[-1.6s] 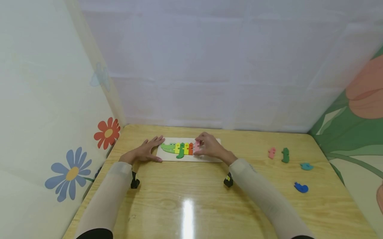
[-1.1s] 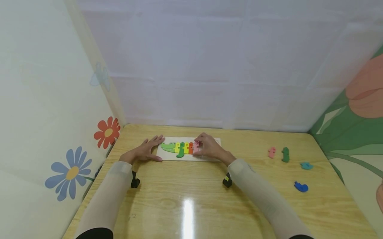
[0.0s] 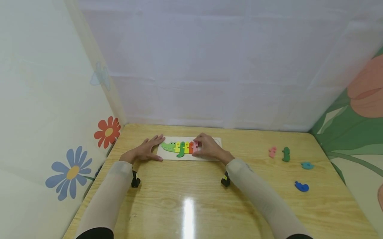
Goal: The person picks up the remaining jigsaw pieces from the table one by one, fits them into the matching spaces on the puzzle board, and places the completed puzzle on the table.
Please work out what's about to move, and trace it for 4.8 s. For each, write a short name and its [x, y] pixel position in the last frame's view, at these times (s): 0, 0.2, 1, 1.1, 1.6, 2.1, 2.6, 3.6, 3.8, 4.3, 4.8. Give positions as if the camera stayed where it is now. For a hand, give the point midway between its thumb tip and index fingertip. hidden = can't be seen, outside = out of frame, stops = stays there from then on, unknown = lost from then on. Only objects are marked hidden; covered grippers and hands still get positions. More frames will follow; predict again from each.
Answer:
right hand: [186, 148] [186, 148] [186, 149] [186, 149] [186, 149] [187, 148] [187, 149] [196, 146] [198, 146] [203, 144] [209, 145]

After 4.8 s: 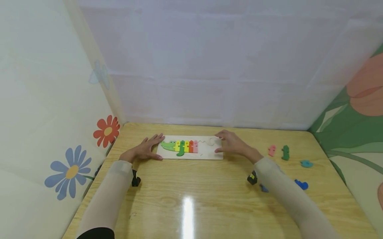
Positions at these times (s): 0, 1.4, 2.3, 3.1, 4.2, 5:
right hand: [208, 144] [227, 143] [241, 143] [252, 143] [262, 147] [265, 150]

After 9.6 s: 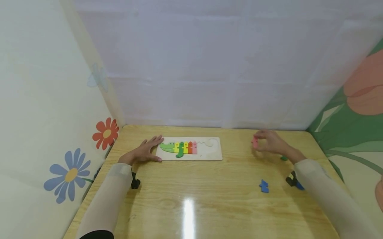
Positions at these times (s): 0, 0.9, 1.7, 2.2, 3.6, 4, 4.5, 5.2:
darker pink puzzle piece: [255, 143] [246, 141] [241, 140] [237, 140] [223, 139] [218, 140] [214, 141] [209, 142]
right hand: [248, 142] [239, 140] [234, 140] [229, 141] [216, 140] [211, 140] [207, 141] [201, 143]

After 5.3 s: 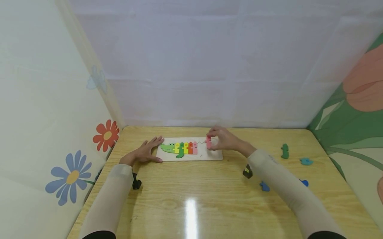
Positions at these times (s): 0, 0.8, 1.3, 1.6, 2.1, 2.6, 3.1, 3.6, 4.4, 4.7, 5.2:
darker pink puzzle piece: [208, 142] [205, 144] [203, 145] [202, 145] [202, 146] [200, 147] stops
right hand: [201, 144] [197, 145] [195, 146] [194, 146] [194, 146] [193, 147] stops

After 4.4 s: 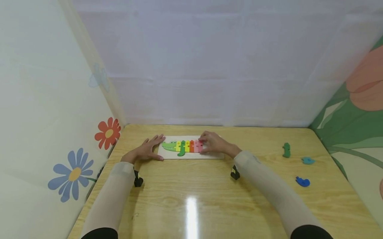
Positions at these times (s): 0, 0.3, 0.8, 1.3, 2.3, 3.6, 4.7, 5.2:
right hand: [193, 147] [192, 147] [193, 148] [193, 148] [194, 147] [211, 146] [226, 144] [232, 143]

